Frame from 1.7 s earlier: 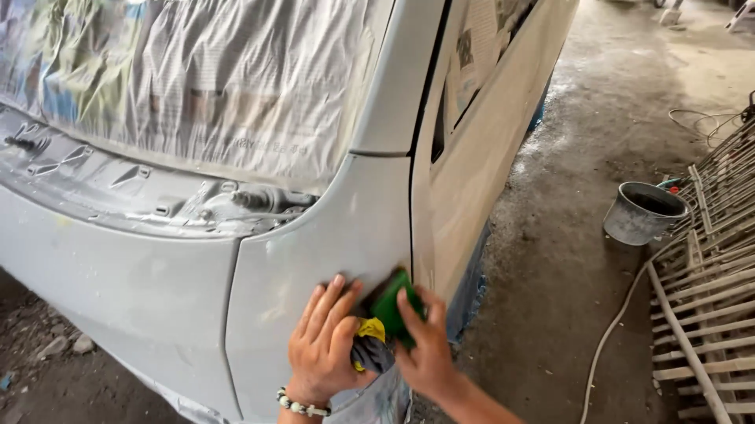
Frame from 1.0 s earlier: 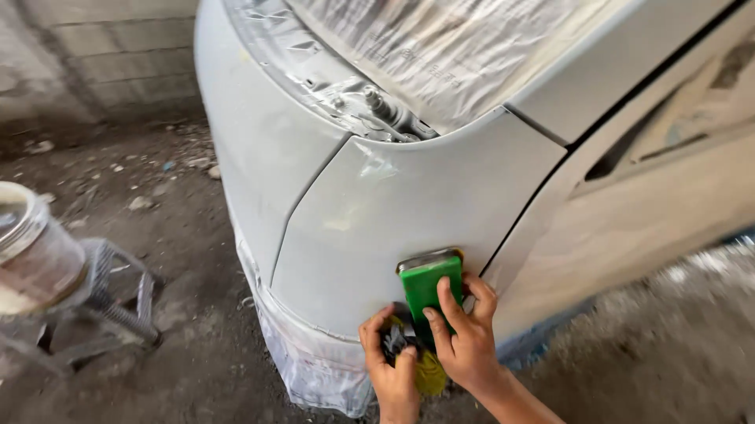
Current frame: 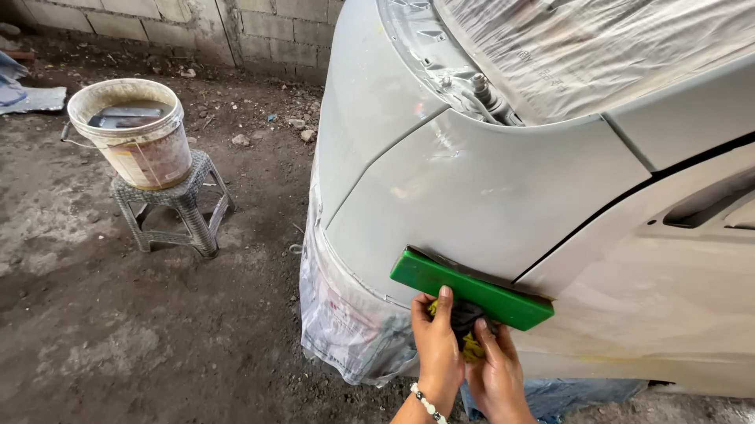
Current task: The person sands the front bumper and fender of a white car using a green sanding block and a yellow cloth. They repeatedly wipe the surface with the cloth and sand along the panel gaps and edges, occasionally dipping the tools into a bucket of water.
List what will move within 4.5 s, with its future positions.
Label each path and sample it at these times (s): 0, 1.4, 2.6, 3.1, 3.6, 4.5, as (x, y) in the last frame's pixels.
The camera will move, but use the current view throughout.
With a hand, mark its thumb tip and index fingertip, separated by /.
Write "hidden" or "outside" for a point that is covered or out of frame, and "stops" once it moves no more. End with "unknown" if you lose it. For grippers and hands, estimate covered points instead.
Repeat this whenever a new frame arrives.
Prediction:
green sanding block: (472, 290) (450, 330) (428, 309) (429, 310) (459, 343) (477, 355)
yellow and dark gray cloth: (465, 330) (455, 277) (423, 238) (420, 254) (414, 250) (402, 256)
left hand: (442, 290)/(440, 297) (473, 326)/(398, 304) (437, 302)/(372, 290) (439, 302)/(375, 291) (474, 337)/(405, 322) (510, 362)/(436, 340)
right hand: (485, 324)/(481, 305) (462, 274)/(431, 262) (444, 225)/(397, 230) (439, 277)/(416, 259) (424, 260)/(411, 239) (414, 263)/(391, 255)

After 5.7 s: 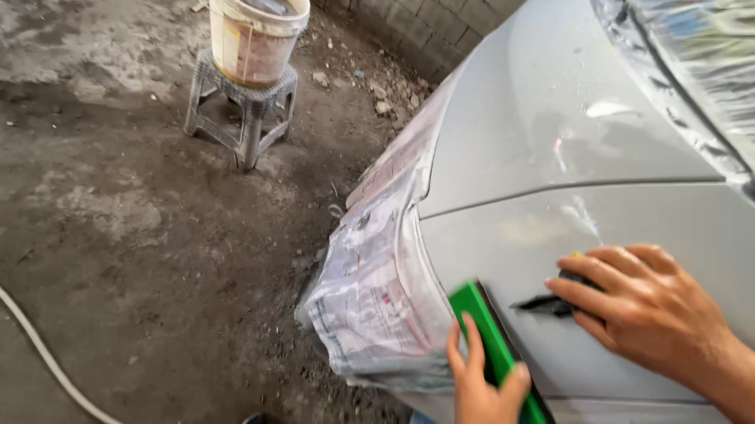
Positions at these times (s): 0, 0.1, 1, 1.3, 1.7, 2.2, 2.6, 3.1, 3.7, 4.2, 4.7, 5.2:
green sanding block: (498, 353) (482, 319) (472, 307) (463, 312) (459, 288) (444, 245) (441, 237) (441, 247) (444, 247) (446, 258) (460, 262) (460, 256)
yellow and dark gray cloth: (564, 294) (552, 281) (531, 259) (523, 252) (525, 239) (508, 222) (500, 205) (499, 214) (499, 225) (559, 187) (566, 179) (574, 171)
left hand: (520, 372)/(465, 317) (492, 312)/(436, 272) (488, 304)/(434, 259) (476, 294)/(426, 251) (476, 306)/(433, 257) (458, 239)/(419, 203) (455, 238)/(419, 202) (455, 250)/(422, 210) (459, 243)/(420, 203) (464, 273)/(430, 225) (473, 245)/(429, 203) (481, 254)/(435, 204)
right hand: (575, 311)/(554, 280) (565, 304)/(548, 276) (548, 276)/(531, 248) (539, 261)/(522, 233) (539, 240)/(523, 211) (496, 243)/(506, 205) (490, 207)/(497, 184) (491, 205)/(495, 179) (492, 251)/(502, 205) (561, 204)/(534, 176) (518, 186)/(523, 179) (547, 168)/(571, 165)

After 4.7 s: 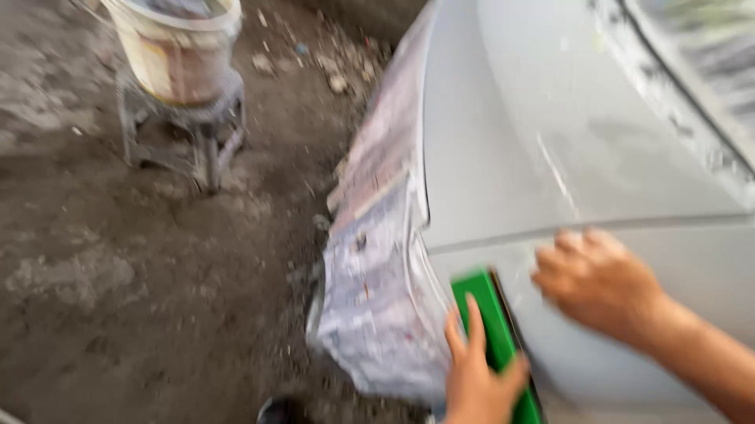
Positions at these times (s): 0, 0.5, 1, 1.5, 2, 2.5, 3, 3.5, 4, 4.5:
green sanding block: (497, 347) (496, 341) (471, 300) (474, 310) (484, 310) (494, 330) (507, 349) (520, 362) (506, 345) (511, 354)
yellow and dark gray cloth: (599, 270) (609, 267) (618, 259) (629, 278) (626, 275) (631, 281) (635, 281) (623, 270) stops
left hand: (508, 330)/(449, 279) (518, 339)/(456, 281) (487, 290)/(429, 250) (489, 301)/(435, 259) (501, 302)/(445, 258) (512, 334)/(458, 285) (534, 371)/(475, 317) (537, 353)/(466, 304) (523, 336)/(454, 292) (527, 350)/(463, 303)
right hand: (545, 268)/(550, 262) (579, 262)/(603, 259) (590, 291)/(621, 290) (591, 283)/(627, 280) (597, 279)/(623, 275) (599, 276)/(628, 269) (604, 267)/(636, 266) (597, 271)/(628, 264) (594, 277)/(619, 271) (593, 274)/(625, 267)

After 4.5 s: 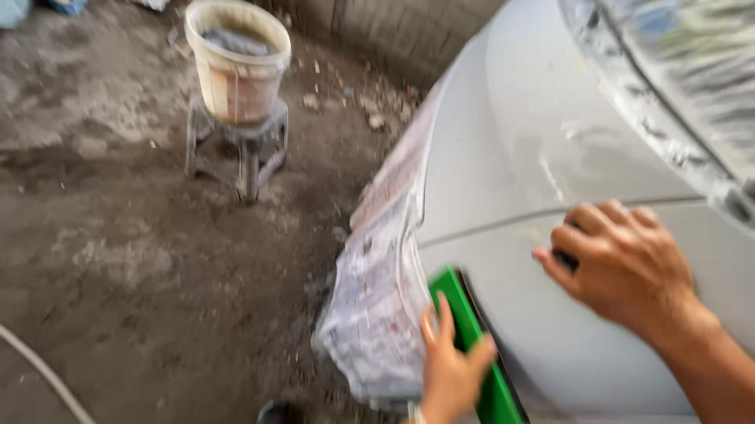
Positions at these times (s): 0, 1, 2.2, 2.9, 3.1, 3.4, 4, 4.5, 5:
green sanding block: (477, 346) (490, 322) (523, 301) (484, 302) (486, 305) (504, 313) (512, 343) (481, 326) (510, 370)
yellow and dark gray cloth: (565, 258) (568, 252) hidden (568, 244) (567, 247) (574, 242) (581, 238) (603, 270) (607, 280)
left hand: (492, 343)/(435, 295) (513, 346)/(470, 272) (545, 332)/(502, 255) (507, 288)/(477, 242) (507, 275)/(470, 233) (529, 281)/(485, 235) (535, 326)/(488, 273) (490, 293)/(439, 261) (520, 338)/(469, 302)
right hand: (536, 258)/(567, 253) (544, 242)/(570, 241) (550, 238)/(564, 237) (536, 244)/(564, 238) (537, 245)/(563, 238) (539, 241)/(562, 235) (556, 235)/(573, 233) (584, 287)/(594, 277) (582, 286)/(594, 280)

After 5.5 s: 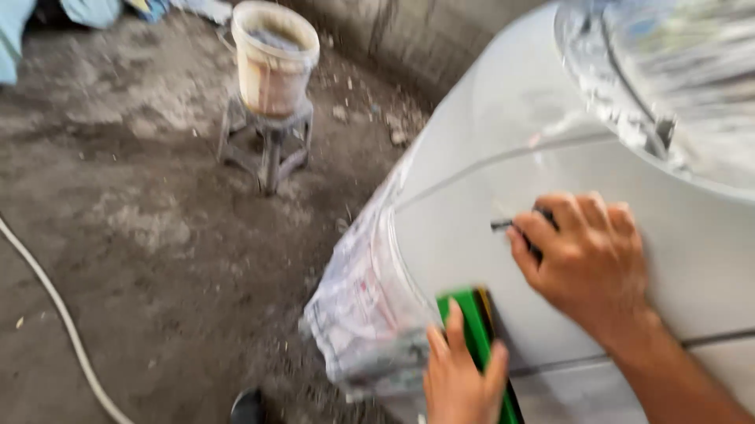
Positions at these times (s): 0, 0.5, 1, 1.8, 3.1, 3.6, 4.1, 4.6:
green sanding block: (478, 353) (454, 286) (483, 335) (467, 308) (442, 329) (462, 339) (436, 279) (427, 251)
yellow and dark gray cloth: (532, 228) (522, 219) (539, 235) (567, 260) (582, 304) (601, 295) (578, 251) (570, 192)
left hand: (502, 350)/(450, 296) (475, 272)/(426, 240) (507, 322)/(458, 276) (497, 309)/(455, 265) (447, 296)/(401, 266) (474, 315)/(426, 278) (445, 239)/(409, 215) (437, 232)/(407, 206)
right hand: (516, 222)/(524, 215) (506, 231)/(514, 226) (514, 259)/(534, 258) (544, 234)/(574, 251) (556, 283)/(579, 299) (576, 273)/(597, 285) (555, 234)/(575, 242) (552, 178)/(567, 182)

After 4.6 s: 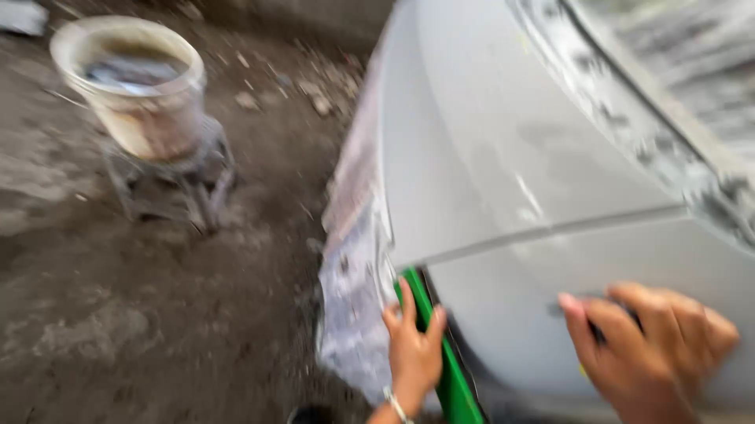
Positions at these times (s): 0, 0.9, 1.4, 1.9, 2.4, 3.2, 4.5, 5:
green sanding block: (441, 347) (382, 382) (341, 341) (331, 360) (340, 399) (347, 423) outside (374, 360)
yellow and dark gray cloth: (599, 325) (431, 341) (383, 318) (370, 336) (378, 367) (385, 391) (432, 423) (419, 372)
left hand: (446, 324)/(401, 293) (374, 318)/(421, 331) (338, 294)/(372, 300) (324, 310)/(358, 311) (329, 347)/(361, 348) (335, 366)/(372, 363) (390, 378)/(420, 388) (389, 314)/(413, 342)
right hand: (572, 301)/(593, 313) (456, 325)/(481, 272) (482, 272)/(524, 223) (393, 301)/(406, 247) (420, 315)/(431, 258) (442, 396)/(433, 334) (523, 392)/(591, 396) (566, 355)/(642, 392)

